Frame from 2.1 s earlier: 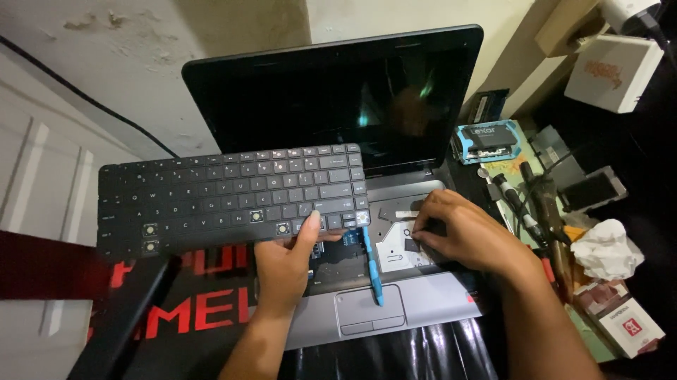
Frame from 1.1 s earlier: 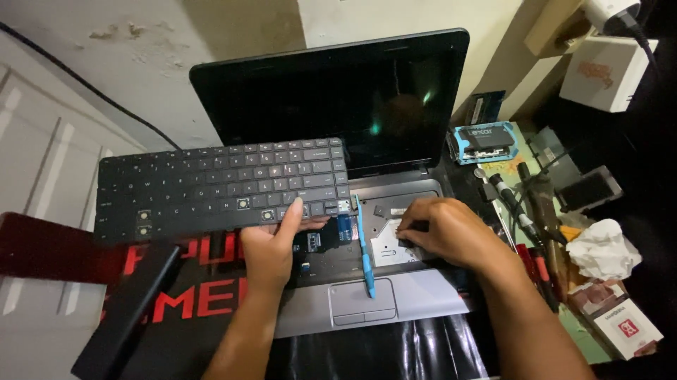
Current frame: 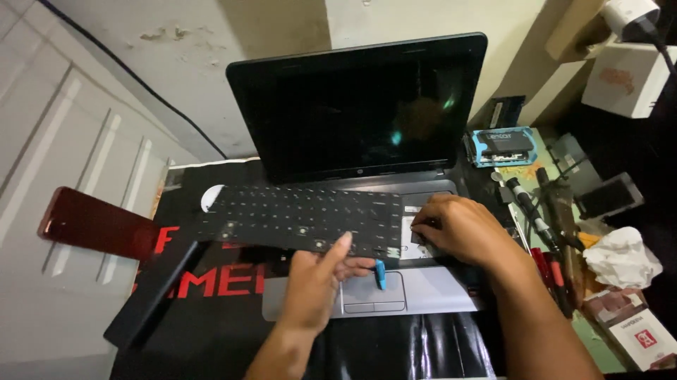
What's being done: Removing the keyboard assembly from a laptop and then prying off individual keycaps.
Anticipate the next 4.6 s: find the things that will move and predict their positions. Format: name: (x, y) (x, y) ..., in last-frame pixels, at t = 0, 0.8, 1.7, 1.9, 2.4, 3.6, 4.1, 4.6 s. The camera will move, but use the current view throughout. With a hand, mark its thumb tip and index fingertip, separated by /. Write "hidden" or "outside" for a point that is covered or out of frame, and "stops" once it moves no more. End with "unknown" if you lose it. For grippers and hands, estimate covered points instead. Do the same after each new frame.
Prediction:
small black keycap: (417, 239) (416, 237) (392, 211) (388, 209) hidden hidden (384, 214) (383, 216)
left hand: (352, 239)/(355, 270) (349, 237)/(361, 242) (394, 217)/(392, 208) (389, 213)/(388, 216) (358, 206)/(362, 216) (368, 214)/(374, 205) (375, 215)/(378, 211) (373, 219)/(372, 206)
right hand: (417, 231)/(415, 225) (418, 229)/(419, 225) (391, 222)/(394, 213) (390, 218)/(391, 209) (392, 219)/(388, 208) (397, 220)/(394, 200) (393, 226)/(397, 213) (390, 227)/(396, 218)

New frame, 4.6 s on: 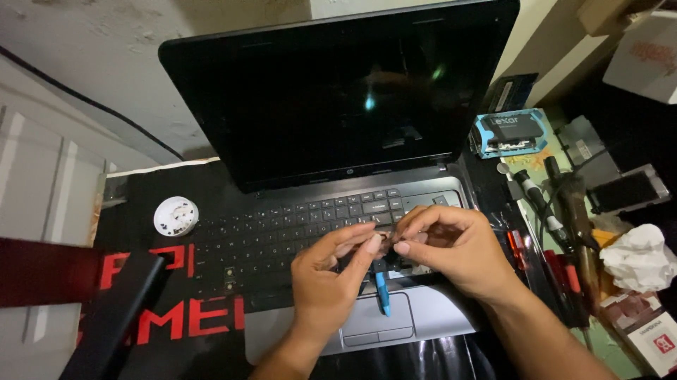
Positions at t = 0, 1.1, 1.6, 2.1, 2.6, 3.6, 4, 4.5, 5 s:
small black keycap: (387, 237) (386, 232) (389, 241) (387, 242) (386, 239) (386, 242) (388, 244) (392, 250) (395, 256)
left hand: (376, 243)/(373, 226) (388, 252)/(376, 226) (391, 253)/(382, 239) (382, 246)/(380, 242) (376, 244)/(375, 247) (379, 248)/(381, 248) (381, 246)/(382, 247) (385, 255)/(385, 251) (387, 260)/(388, 255)
right hand: (397, 251)/(404, 241) (395, 247)/(390, 233) (390, 253)/(390, 242) (391, 253)/(390, 239) (394, 249)/(394, 239) (393, 252)/(397, 243) (393, 253)/(395, 245) (397, 257)/(403, 242) (397, 263)/(402, 254)

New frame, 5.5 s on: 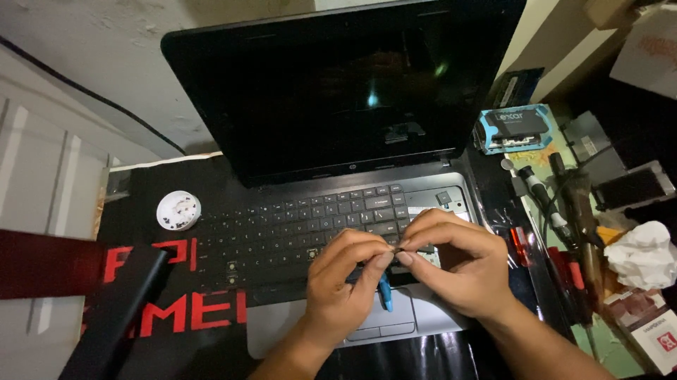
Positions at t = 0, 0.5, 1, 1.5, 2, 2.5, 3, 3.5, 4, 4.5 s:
left hand: (388, 255)/(390, 252) (387, 256)/(384, 255) (379, 251)/(382, 260) (378, 248)/(380, 260) (381, 249)/(382, 256) (382, 254)/(381, 262) (380, 253)/(381, 258) (376, 249)/(378, 254) (370, 240)/(372, 243) (377, 244)/(376, 243)
right hand: (397, 256)/(403, 250) (395, 263)/(398, 238) (390, 259)/(392, 245) (391, 256)/(396, 249) (398, 260)/(402, 254) (397, 276)/(401, 265) (394, 263)/(405, 261) (409, 254)/(409, 248) (403, 251)/(411, 245) (395, 254)/(400, 247)

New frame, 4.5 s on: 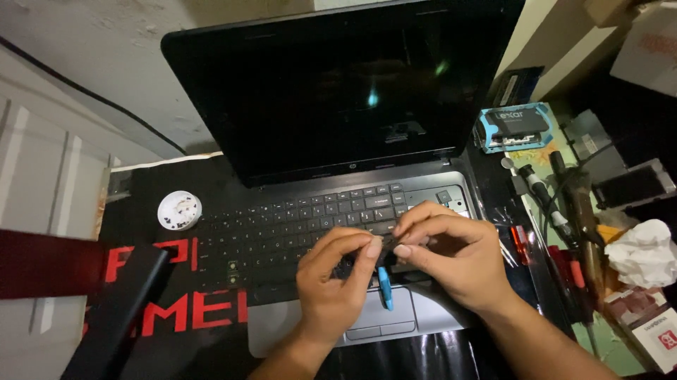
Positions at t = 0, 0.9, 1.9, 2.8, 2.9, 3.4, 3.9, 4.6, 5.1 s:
left hand: (377, 243)/(376, 242) (383, 249)/(386, 251) (387, 252)/(388, 252) (382, 247)/(389, 250) (382, 247)/(389, 250) (380, 245)/(388, 248) (380, 243)/(387, 244) stops
right hand: (395, 253)/(400, 246) (396, 253)/(402, 248) (397, 256)/(406, 253) (396, 249)/(399, 244) (396, 250)/(400, 244) (394, 249)/(398, 245) (394, 243)/(395, 241) stops

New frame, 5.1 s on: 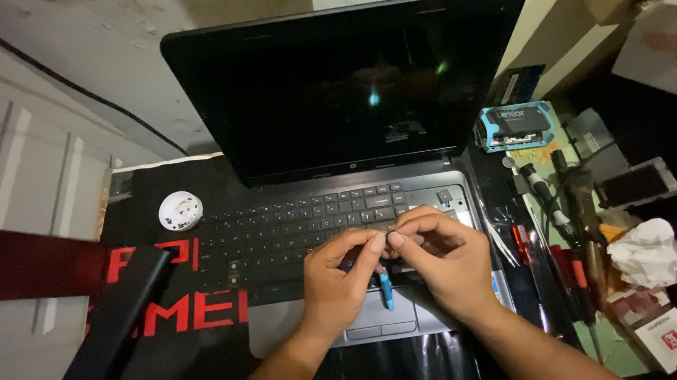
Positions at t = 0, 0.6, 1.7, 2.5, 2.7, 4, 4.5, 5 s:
small black keycap: (386, 237) (386, 237) (386, 238) (382, 223) (385, 211) (382, 193) (385, 198) (384, 200)
left hand: (381, 241)/(387, 242) (379, 239)/(386, 242) (376, 241)/(380, 243) (375, 229)/(380, 232) (382, 212)/(383, 212) (378, 194)/(385, 197) (383, 198)/(388, 198) (383, 197)/(387, 199)
right hand: (395, 239)/(396, 238) (391, 242)/(394, 239) (392, 245)/(392, 241) (388, 230)/(390, 230) (386, 219)/(391, 219) (385, 202)/(393, 201) stops

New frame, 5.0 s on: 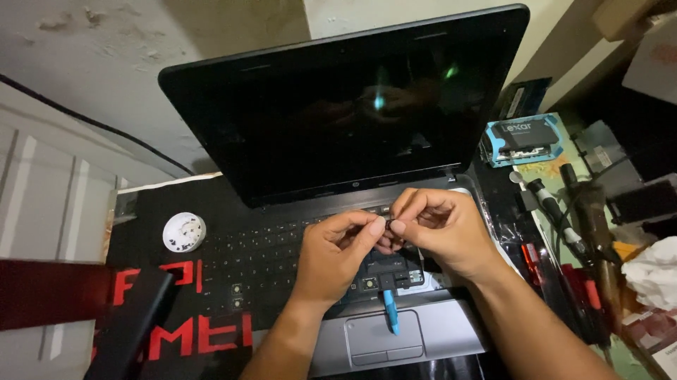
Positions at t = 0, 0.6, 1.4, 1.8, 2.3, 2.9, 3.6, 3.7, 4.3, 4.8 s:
left hand: (386, 222)/(390, 223) (384, 223)/(389, 229) (382, 223)/(387, 227) (385, 225)/(387, 226) (370, 214)/(370, 214) stops

